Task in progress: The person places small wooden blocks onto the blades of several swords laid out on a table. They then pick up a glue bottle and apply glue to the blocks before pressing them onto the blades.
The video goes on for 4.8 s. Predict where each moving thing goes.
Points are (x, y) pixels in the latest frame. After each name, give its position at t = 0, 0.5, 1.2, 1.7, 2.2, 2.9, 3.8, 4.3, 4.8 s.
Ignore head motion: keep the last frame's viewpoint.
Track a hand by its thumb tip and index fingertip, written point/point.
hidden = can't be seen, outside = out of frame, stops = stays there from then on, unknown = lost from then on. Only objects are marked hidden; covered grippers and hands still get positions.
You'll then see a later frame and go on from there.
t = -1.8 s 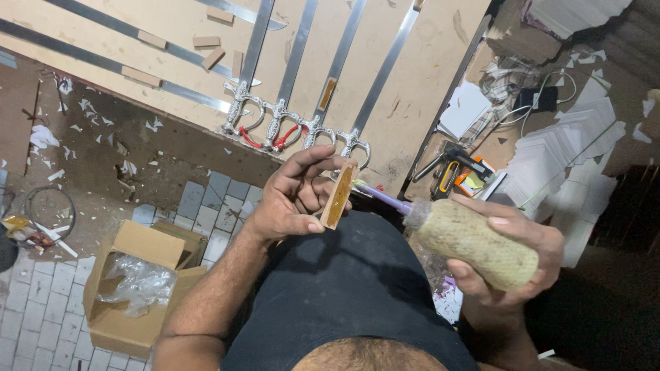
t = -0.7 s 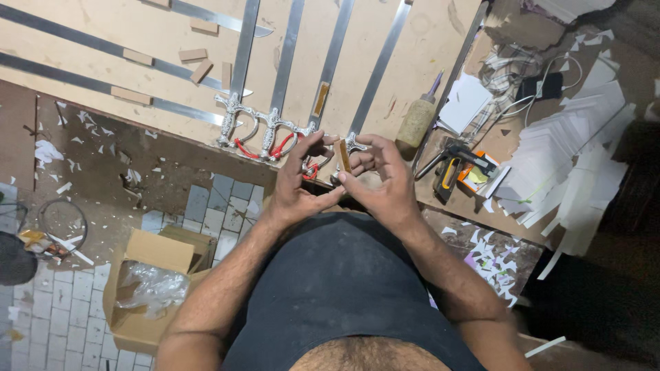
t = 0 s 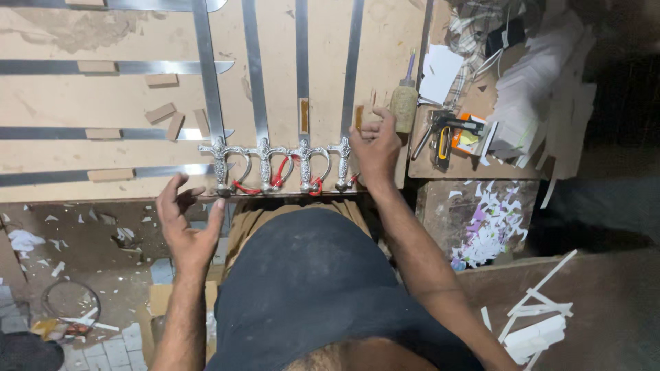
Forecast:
glue bottle with purple nozzle: (403, 104) (403, 104) (403, 104) (404, 105) (421, 143) (402, 174) (259, 245) (364, 228) (310, 243)
small wooden block: (161, 113) (161, 113) (161, 113) (161, 113) (156, 111) (174, 135) (204, 197) (196, 203) (201, 209)
left hand: (222, 201)/(179, 173) (195, 200)/(160, 168) (197, 200)/(170, 168) (144, 135)/(124, 112) (154, 121)/(146, 106) (182, 162)/(169, 118) (209, 231)/(209, 170) (202, 231)/(202, 170) (207, 235)/(212, 176)
right hand: (353, 130)/(374, 110) (352, 121)/(378, 101) (396, 131)/(421, 116) (391, 118)/(425, 106) (420, 165)/(440, 147) (439, 197)/(429, 160) (285, 236)/(346, 177) (373, 251)/(374, 185) (315, 247)/(351, 189)

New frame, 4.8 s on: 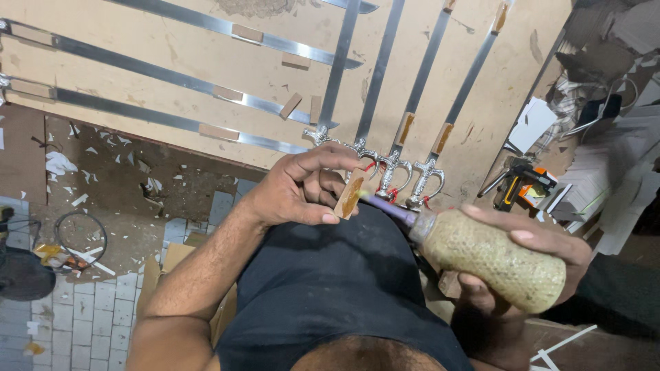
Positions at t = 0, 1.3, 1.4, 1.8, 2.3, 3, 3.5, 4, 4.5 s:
glue bottle with purple nozzle: (489, 258) (503, 142) (491, 141) stops
small wooden block: (350, 194) (319, 145) (323, 145) (357, 151) (375, 120) (372, 112) (368, 116) stops
left hand: (334, 218)/(355, 164) (317, 172)/(315, 119) (319, 170)/(317, 120) (352, 174)/(354, 133) (314, 156)/(295, 114) (268, 152)/(256, 130) (311, 129)/(313, 95) (313, 129)/(325, 92) (304, 121)/(309, 83)
right hand: (465, 259)/(500, 214) (493, 149)/(506, 146) (476, 146)/(489, 145) (373, 174)/(402, 129) (367, 127)/(395, 102) (364, 118)/(391, 96) (381, 151)/(417, 128) (445, 191)/(475, 181) (471, 172)/(513, 169)

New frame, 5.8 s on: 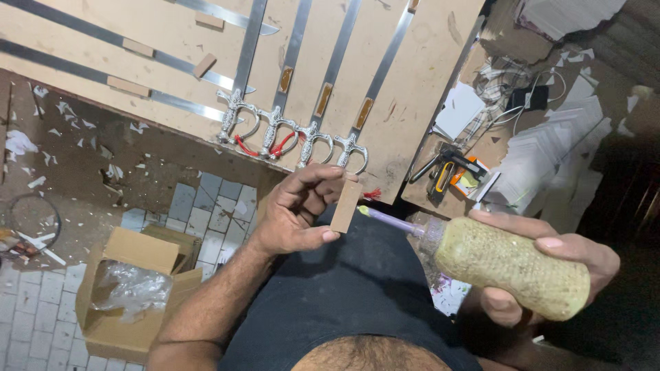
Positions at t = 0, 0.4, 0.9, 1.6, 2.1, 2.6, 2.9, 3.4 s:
glue bottle with purple nozzle: (505, 264) (499, 277) (519, 278) (520, 294) (510, 294) (493, 294) (480, 295) (463, 283)
small wooden block: (345, 205) (355, 213) (363, 224) (363, 231) (358, 228) (352, 218) (347, 211) (347, 207)
left hand: (331, 234)/(337, 173) (340, 244)/(345, 180) (344, 253)/(353, 190) (347, 256)/(357, 194) (340, 255)/(349, 190) (335, 247)/(344, 180) (330, 241)/(337, 175) (330, 238)/(334, 171)
right hand: (496, 283)/(560, 238) (498, 291)/(545, 242) (511, 290)/(566, 253) (508, 299)/(578, 262) (502, 299)/(566, 269) (486, 306)/(548, 272) (484, 304)/(532, 258) (466, 294)/(508, 250)

